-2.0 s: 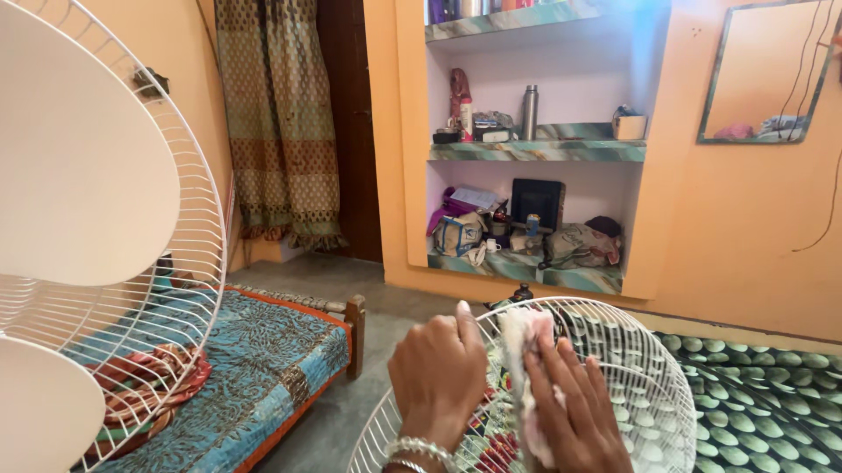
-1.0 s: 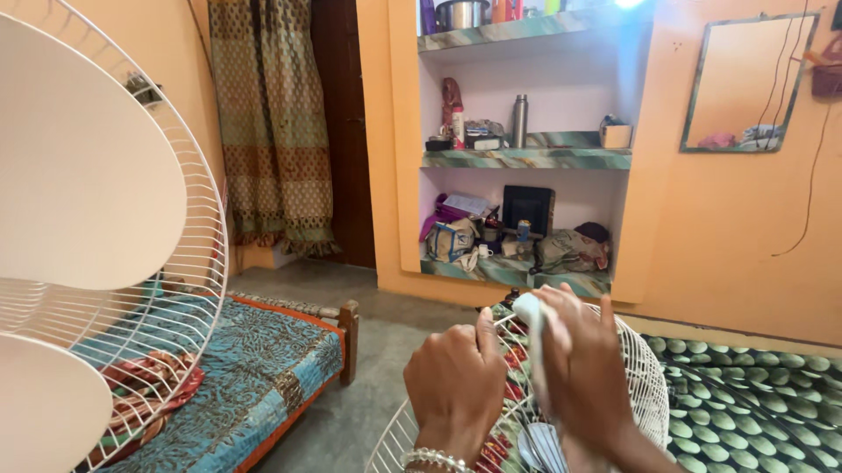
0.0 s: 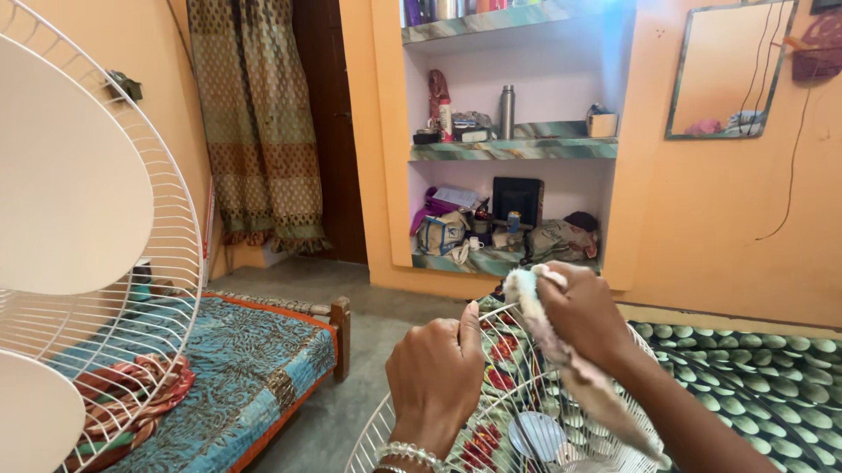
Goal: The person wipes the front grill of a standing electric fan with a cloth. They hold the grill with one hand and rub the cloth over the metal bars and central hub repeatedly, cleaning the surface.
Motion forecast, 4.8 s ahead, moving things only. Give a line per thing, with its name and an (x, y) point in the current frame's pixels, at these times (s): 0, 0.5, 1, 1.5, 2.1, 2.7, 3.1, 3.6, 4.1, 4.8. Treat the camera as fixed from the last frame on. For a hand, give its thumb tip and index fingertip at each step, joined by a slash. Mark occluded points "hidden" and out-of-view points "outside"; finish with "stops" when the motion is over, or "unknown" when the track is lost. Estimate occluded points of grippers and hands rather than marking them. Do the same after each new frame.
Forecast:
pale pink and blue cloth: (559, 348) (544, 367) (561, 349) (553, 359) (546, 362) stops
left hand: (473, 303)/(464, 352) (447, 303)/(447, 360) (455, 309)/(448, 365) (500, 339)/(469, 304) (507, 378)/(476, 309) (507, 375)/(478, 310) (508, 373)/(478, 307) (505, 371)/(478, 308) (505, 372)/(482, 310) (503, 386)/(478, 310)
right hand: (541, 277)/(540, 292) (554, 394)/(552, 354) (571, 298)/(559, 283) (572, 300)/(568, 289) (567, 301)/(561, 294) stops

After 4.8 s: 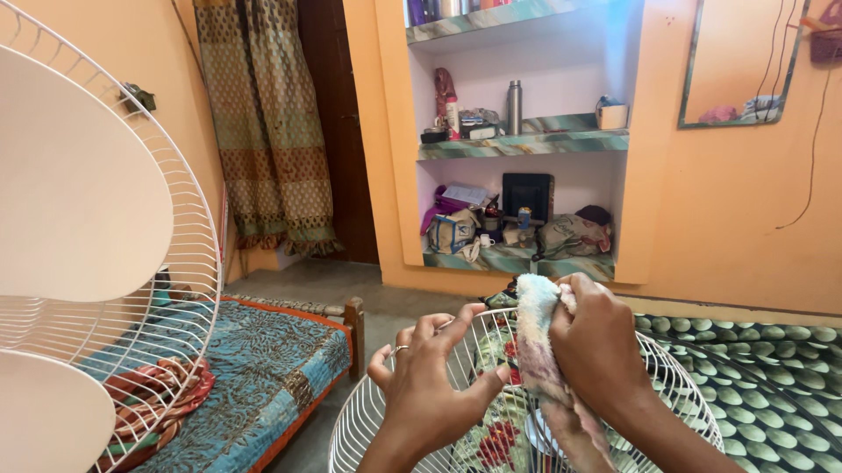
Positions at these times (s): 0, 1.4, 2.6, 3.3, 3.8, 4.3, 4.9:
white wire fan front grill: (524, 414) (521, 410) (525, 412) (524, 411) (515, 409) (505, 404) (488, 402)
pale pink and blue cloth: (541, 357) (538, 357) (534, 354) (534, 356) (536, 354) (527, 378) (537, 377)
left hand: (503, 379)/(478, 305) (501, 348)/(476, 310) (506, 361)/(463, 301) (499, 352)/(458, 300) (477, 332)/(467, 302) (477, 305)/(469, 318) (459, 301)/(435, 323)
right hand: (563, 297)/(559, 292) (560, 294)/(558, 288) (557, 294)/(556, 285) (554, 294)/(554, 285) (560, 296)/(552, 284) (514, 281)/(513, 278) (538, 406)/(545, 360)

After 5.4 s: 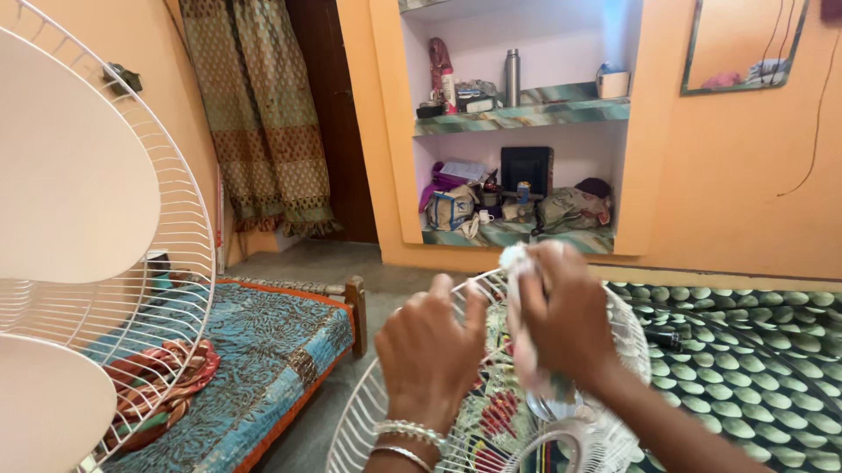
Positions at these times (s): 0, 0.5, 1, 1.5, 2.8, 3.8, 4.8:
white wire fan front grill: (489, 388) (483, 383) (507, 376) (523, 385) (512, 404) (496, 394) (507, 364)
pale pink and blue cloth: (524, 326) (538, 323) (555, 300) (485, 338) (509, 312) (526, 277) (511, 357)
left hand: (471, 286)/(448, 312) (459, 281)/(438, 313) (432, 304)/(418, 360) (460, 288)/(464, 316) (474, 281)/(462, 311) (445, 286)/(436, 333) (450, 271)/(449, 315)
right hand: (530, 266)/(533, 247) (553, 285)/(553, 261) (562, 248)/(557, 234) (503, 330)/(493, 285) (532, 257)/(525, 242) (542, 235)/(540, 233) (519, 368)/(517, 339)

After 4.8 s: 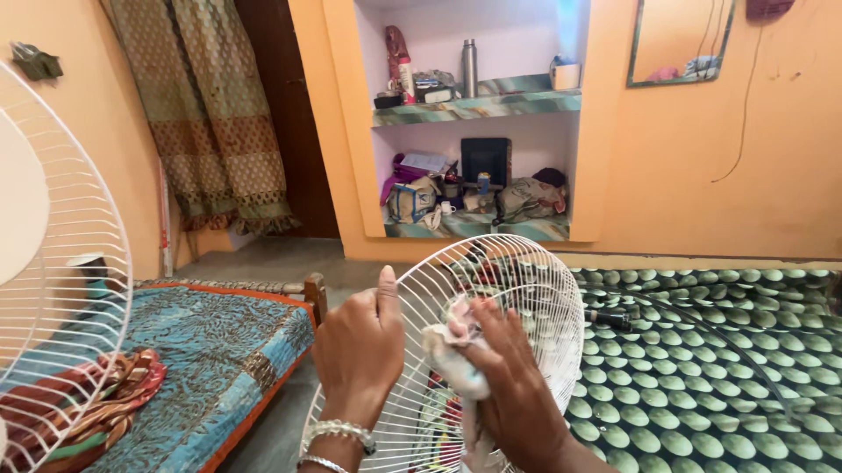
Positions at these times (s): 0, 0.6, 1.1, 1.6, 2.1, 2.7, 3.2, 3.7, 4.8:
white wire fan front grill: (454, 361) (466, 374) (469, 357) (479, 352) (461, 360) (445, 359) (450, 358) (450, 355) (441, 355)
pale pink and blue cloth: (457, 355) (500, 282) (453, 270) (563, 284) (438, 261) (469, 285) (452, 259) (449, 250) (474, 324)
left hand: (388, 266)/(392, 313) (422, 272)/(422, 316) (414, 274)/(418, 304) (388, 293)/(392, 325) (395, 286)/(400, 319) (438, 248)/(417, 263) (415, 255)/(407, 276) (428, 263)/(419, 275) (400, 265)/(397, 282)
right hand: (465, 366)/(462, 335) (529, 237)/(519, 218) (479, 293)/(462, 265) (577, 251)/(564, 249) (452, 274)/(447, 276) (476, 329)/(473, 286) (467, 323)/(466, 281) (468, 255)/(472, 235) (485, 327)/(493, 299)

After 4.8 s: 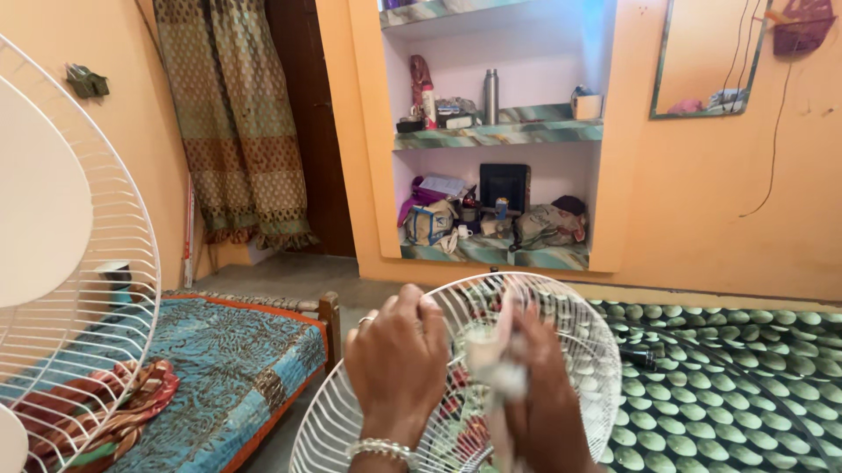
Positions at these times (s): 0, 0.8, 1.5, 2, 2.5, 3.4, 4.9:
white wire fan front grill: (463, 394) (458, 391) (469, 403) (489, 416) (480, 423) (478, 412) (479, 419)
pale pink and blue cloth: (497, 361) (499, 341) (528, 317) (442, 318) (482, 334) (502, 367) (534, 419)
left hand: (424, 297)/(419, 314) (414, 300)/(410, 316) (362, 331)/(372, 378) (410, 308)/(412, 343) (431, 284)/(444, 325) (447, 281)/(427, 336) (449, 302)/(419, 341)
right hand: (509, 366)/(518, 336) (517, 346)/(522, 318) (554, 258)/(555, 258) (471, 307)/(470, 282) (480, 367)/(516, 316) (465, 420)/(535, 349) (505, 425)/(544, 367)

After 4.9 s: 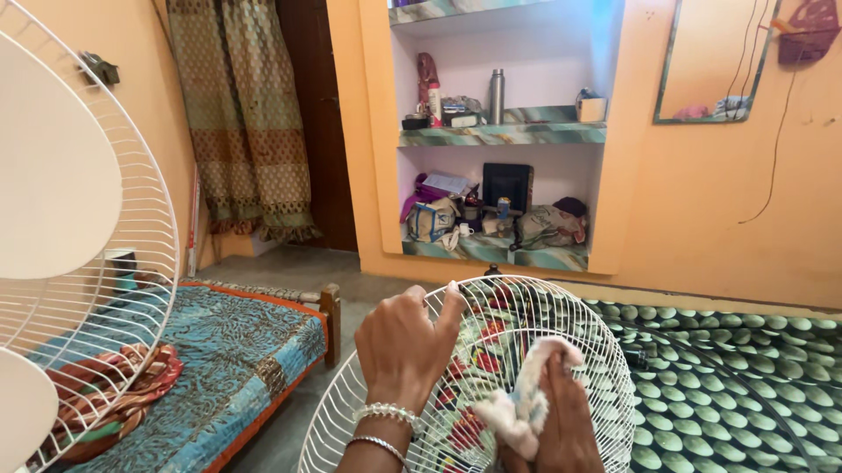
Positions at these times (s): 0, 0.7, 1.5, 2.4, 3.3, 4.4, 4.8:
white wire fan front grill: (476, 394) (474, 394) (467, 387) (497, 385) (477, 367) (469, 372) (470, 372)
pale pink and blue cloth: (526, 397) (535, 366) (524, 400) (587, 301) (474, 351) (500, 335) (497, 293)
left hand: (452, 288)/(424, 324) (446, 287)/(422, 325) (433, 292)/(416, 338) (427, 317)/(399, 369) (436, 269)/(432, 301) (447, 275)/(440, 303) (450, 275)/(441, 304)
right hand: (500, 402)/(537, 351) (524, 376)/(559, 329) (515, 401)/(545, 355) (586, 304)/(578, 298) (490, 366)/(497, 324) (499, 361)/(528, 309) (495, 319)/(514, 274)

